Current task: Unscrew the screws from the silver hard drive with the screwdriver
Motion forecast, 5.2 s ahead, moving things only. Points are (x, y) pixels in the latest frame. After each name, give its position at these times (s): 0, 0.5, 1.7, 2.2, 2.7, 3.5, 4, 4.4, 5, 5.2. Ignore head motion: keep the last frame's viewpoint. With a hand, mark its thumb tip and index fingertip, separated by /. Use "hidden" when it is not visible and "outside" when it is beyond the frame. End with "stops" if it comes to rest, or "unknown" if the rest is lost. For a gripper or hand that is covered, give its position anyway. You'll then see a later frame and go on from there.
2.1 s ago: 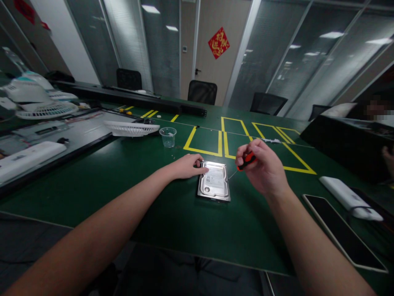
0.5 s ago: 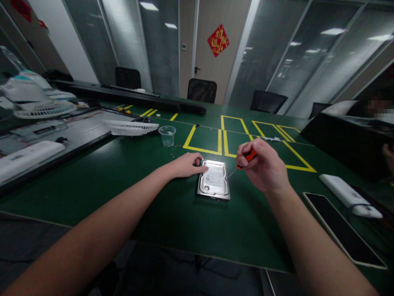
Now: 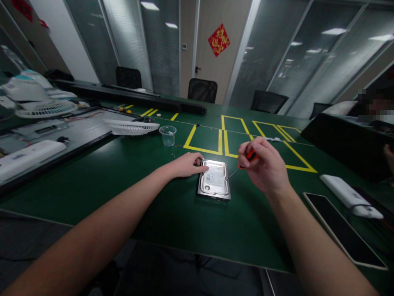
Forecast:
right hand: (252, 144)/(254, 152) (261, 141)/(249, 150) (262, 141)/(250, 152) (253, 145)/(254, 151) (261, 141)/(251, 149) (255, 143)/(250, 146) (257, 144)/(249, 150) (253, 146)/(256, 150) (264, 141)/(253, 154) (258, 144)/(251, 152)

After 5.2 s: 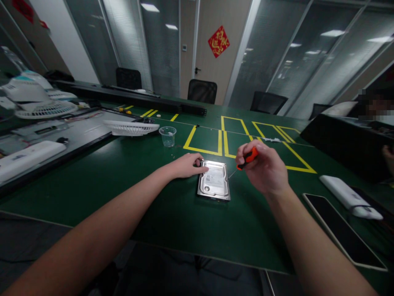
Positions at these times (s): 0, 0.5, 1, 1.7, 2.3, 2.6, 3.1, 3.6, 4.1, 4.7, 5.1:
right hand: (257, 145)/(250, 153) (256, 144)/(250, 149) (257, 146)/(249, 154) (256, 146)/(252, 153) (258, 147)/(253, 154) (254, 147)/(255, 152) (263, 141)/(254, 155) (257, 147)/(255, 150) (258, 147)/(260, 151) (261, 144)/(252, 155) (256, 146)/(255, 153)

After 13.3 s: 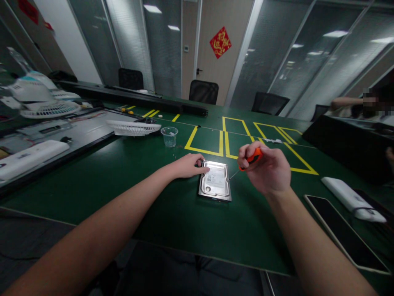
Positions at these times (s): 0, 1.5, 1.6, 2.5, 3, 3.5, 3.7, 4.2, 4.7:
right hand: (262, 147)/(254, 156) (258, 148)/(259, 152) (261, 145)/(257, 152) (258, 148)/(259, 154) (268, 141)/(255, 157) (260, 148)/(256, 154) (259, 148)/(259, 152) (266, 145)/(255, 157) (258, 148)/(257, 152)

